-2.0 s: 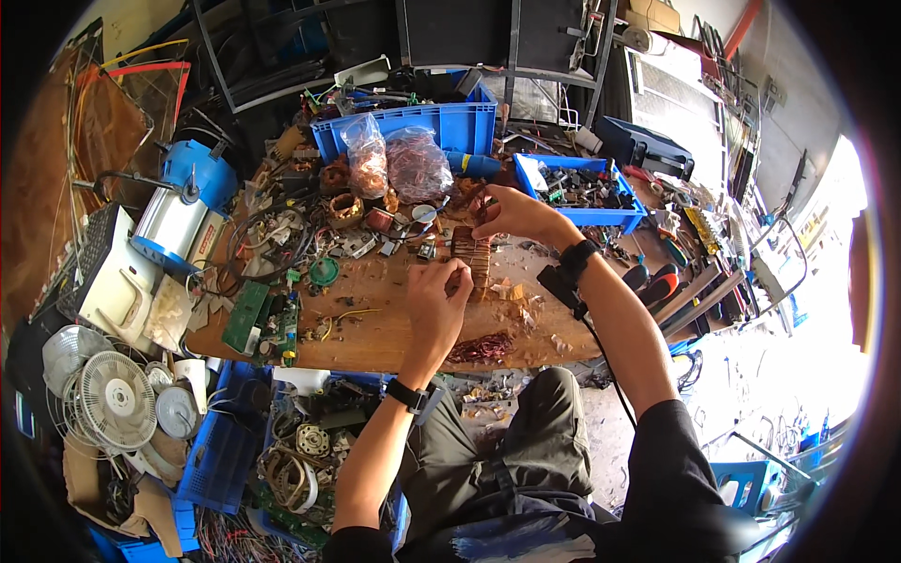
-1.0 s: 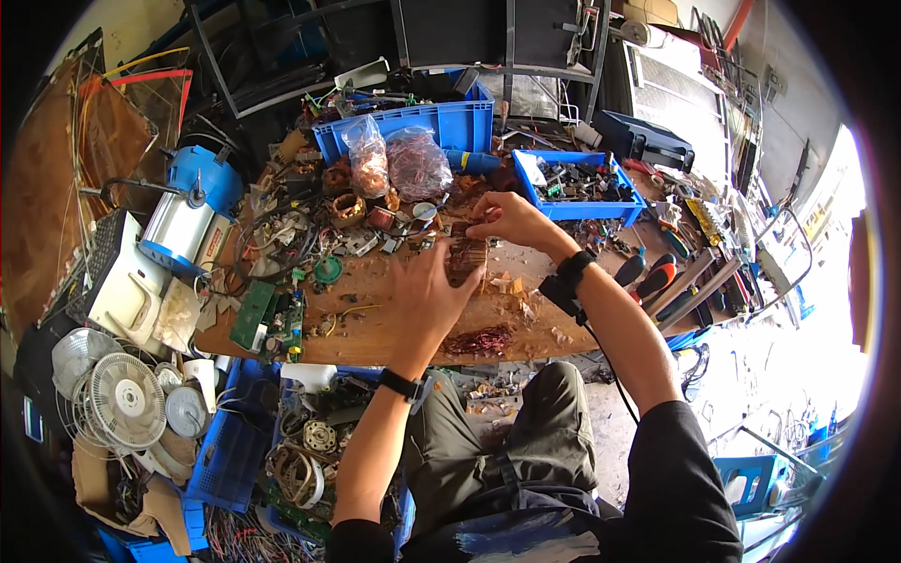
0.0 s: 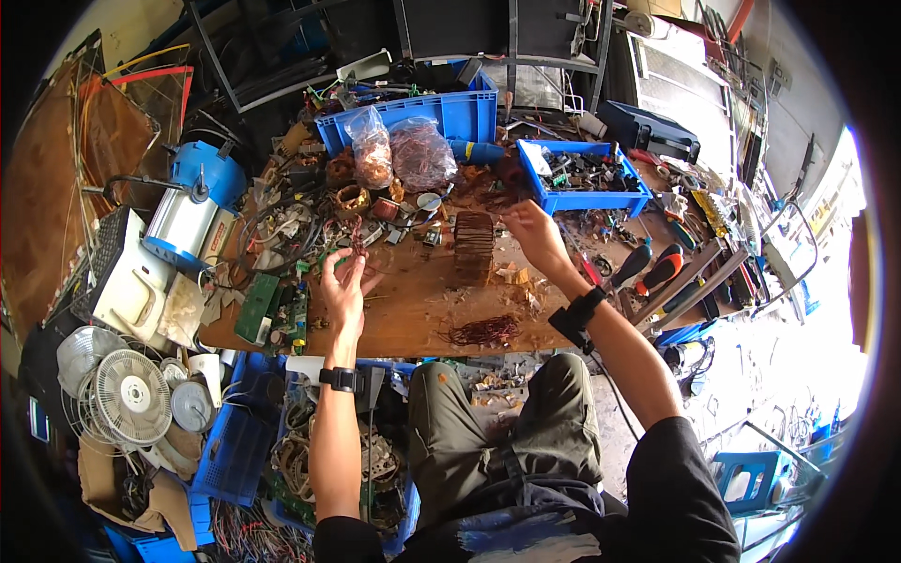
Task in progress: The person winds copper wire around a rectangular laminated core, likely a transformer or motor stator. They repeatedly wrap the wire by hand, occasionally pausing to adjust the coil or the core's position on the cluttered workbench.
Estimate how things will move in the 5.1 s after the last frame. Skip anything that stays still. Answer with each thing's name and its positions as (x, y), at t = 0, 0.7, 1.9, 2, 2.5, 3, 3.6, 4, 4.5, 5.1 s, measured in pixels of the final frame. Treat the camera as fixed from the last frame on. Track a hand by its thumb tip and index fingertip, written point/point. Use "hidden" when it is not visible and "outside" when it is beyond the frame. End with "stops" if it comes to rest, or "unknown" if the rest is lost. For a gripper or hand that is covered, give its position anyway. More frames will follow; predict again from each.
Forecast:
thin loose copper wire bundle: (356, 246) (435, 252) (400, 211) (418, 221) (426, 232) (432, 244) (425, 247) (438, 238) (542, 220) (456, 178)
left hand: (358, 258)/(352, 247) (431, 264)/(436, 251) (404, 221)/(412, 205) (419, 242)/(424, 215) (413, 256)/(422, 238) (431, 254)/(444, 235) (410, 235)/(427, 239) (432, 233)/(433, 231) (442, 242)/(444, 230) (426, 227)/(427, 214)
right hand: (506, 223)/(509, 216) (499, 254)/(495, 248) (486, 248)/(482, 247) (489, 248)/(488, 247) (494, 249)/(494, 247) (483, 251)/(478, 246) (477, 251)/(467, 246) (480, 249)/(470, 245) (529, 222)/(536, 221) (441, 186)/(445, 181)

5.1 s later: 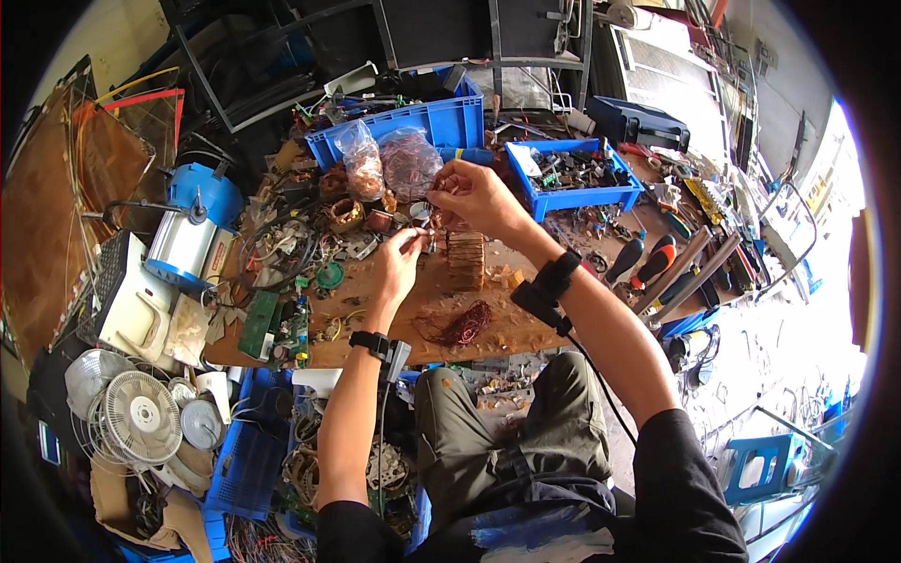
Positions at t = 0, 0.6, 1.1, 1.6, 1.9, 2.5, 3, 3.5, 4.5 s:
thin loose copper wire bundle: (446, 187) (398, 220) (398, 235) (390, 242) (429, 256) (523, 218) (445, 194) (435, 213) (427, 239)
left hand: (422, 236)/(422, 223) (399, 227)/(402, 215) (387, 223)/(392, 228) (389, 252)/(387, 242) (420, 252)/(422, 247) (431, 246)/(438, 241) (441, 283)/(440, 278) (420, 241)/(393, 216) (425, 254)/(425, 255)
right hand: (432, 196)/(436, 190) (421, 211)/(417, 204) (417, 244)/(415, 231) (423, 244)/(418, 221) (502, 245)/(497, 239) (511, 219)/(512, 217) (439, 184)/(441, 188) (428, 221)/(435, 218) (483, 258)/(482, 245)

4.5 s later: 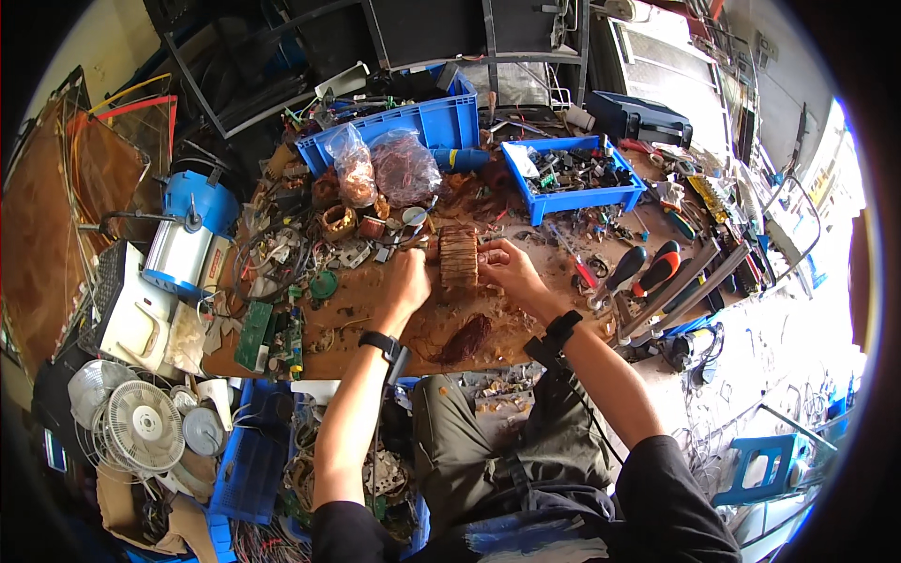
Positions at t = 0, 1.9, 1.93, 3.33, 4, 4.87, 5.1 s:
thin loose copper wire bundle: (420, 245) (426, 202) (427, 202) (414, 251) (406, 253) (398, 254) (398, 254)
left hand: (418, 261)/(418, 262) (415, 220)/(409, 193) (416, 221)/(410, 194) (428, 261)/(414, 255) (415, 250)/(414, 269) (479, 359)/(460, 336) (450, 367)/(440, 355)
right hand: (477, 264)/(476, 250) (430, 207)/(425, 189) (431, 207)/(424, 190) (462, 277)/(483, 252) (475, 276)/(483, 255) (472, 269)/(474, 252) (470, 270)/(475, 251)

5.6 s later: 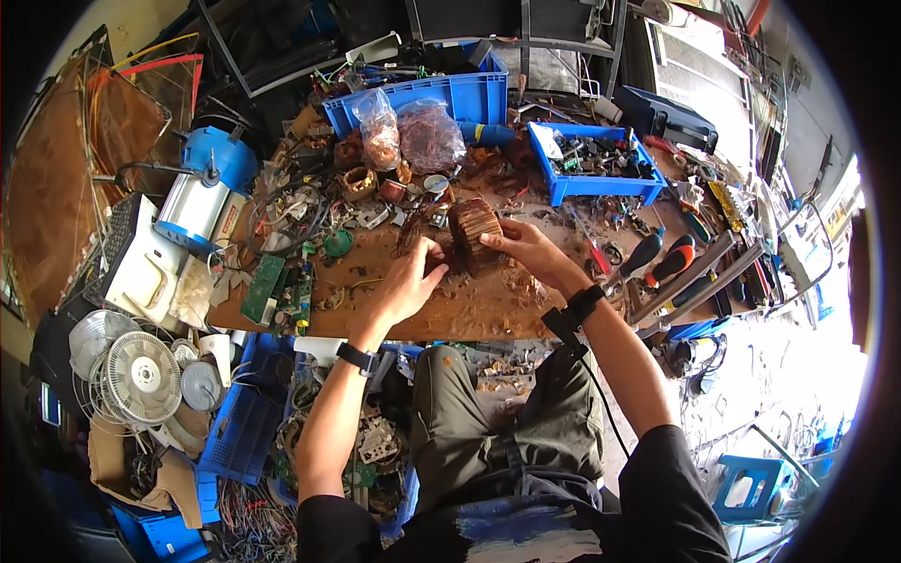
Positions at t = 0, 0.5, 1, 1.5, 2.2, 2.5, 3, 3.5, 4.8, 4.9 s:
thick dark red copper wire bundle: (449, 260) (442, 240) (509, 218) (526, 246) (525, 242) (521, 234) (539, 185) (486, 207) (467, 312) (470, 317)
left hand: (444, 265)/(435, 252) (450, 241)/(446, 228) (471, 257)/(451, 237) (483, 255)/(451, 237) (486, 256)/(460, 243) (444, 234)/(452, 235) (462, 228)/(466, 231) (432, 237)/(438, 234) (415, 277)/(447, 279) (429, 277)/(444, 288)
right hand: (483, 236)/(478, 228) (497, 227)/(486, 219) (510, 208)/(522, 209) (514, 238)/(527, 233) (521, 206)/(534, 210) (506, 200)/(516, 203) (511, 191)/(538, 186) (473, 214)/(458, 181) (464, 338)/(466, 285) (465, 342)/(474, 285)

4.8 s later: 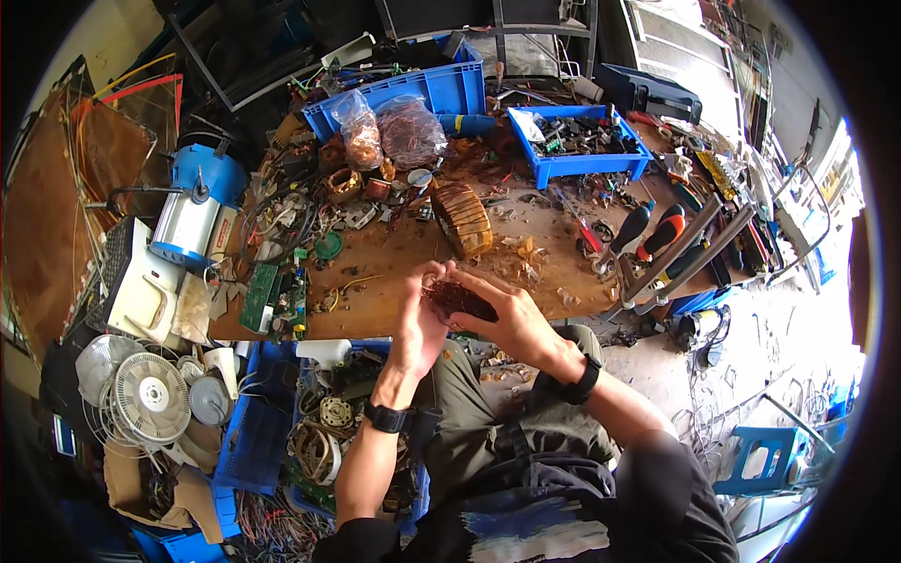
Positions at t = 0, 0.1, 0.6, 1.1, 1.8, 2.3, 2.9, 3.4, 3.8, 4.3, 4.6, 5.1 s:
thick dark red copper wire bundle: (459, 300) (462, 305) (451, 298) (452, 302) (448, 291) (433, 278) (405, 243) (422, 234) (432, 232) (475, 223) (501, 218) (512, 208)
left hand: (406, 270)/(437, 269) (420, 268)/(435, 279) (458, 284)/(416, 256) (436, 252)/(441, 276) (465, 280)/(464, 259) (453, 272)/(453, 258) (392, 240)/(389, 234) (426, 224)/(424, 223) (431, 237)/(431, 225) (444, 228)/(438, 217) (432, 235)/(427, 229) (444, 229)/(445, 222)
right hand: (458, 327)/(456, 274) (461, 330)/(465, 273) (467, 316)/(474, 284) (467, 319)/(465, 285) (445, 334)/(436, 310) (424, 300)/(422, 283) (506, 219)/(502, 211) (490, 213)/(473, 212) (502, 212)/(484, 209) (490, 224)/(484, 209) (498, 215)/(499, 210) (512, 205)/(528, 201)

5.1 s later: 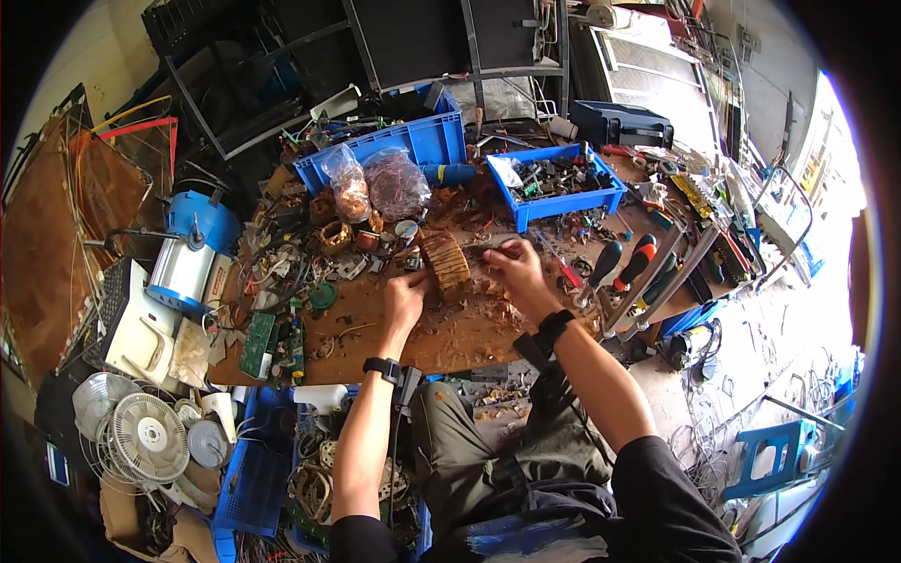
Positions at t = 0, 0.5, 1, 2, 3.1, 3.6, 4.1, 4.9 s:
thick dark red copper wire bundle: (490, 253) (460, 234) (404, 308) (405, 317) (370, 317) (403, 284) (419, 285) (502, 212)
left hand: (427, 279)/(428, 272) (431, 286)/(414, 260) (401, 291)/(390, 284) (393, 282)/(399, 298) (341, 312)/(331, 305) (380, 282)/(373, 279) (414, 275)/(413, 272) (432, 290)/(429, 290)
right hand: (490, 251)/(505, 246) (456, 236)/(470, 222) (426, 298)/(425, 300) (421, 329)/(428, 319) (469, 286)/(473, 270) (467, 266)/(455, 256) (467, 270)/(455, 257) (496, 217)/(502, 199)

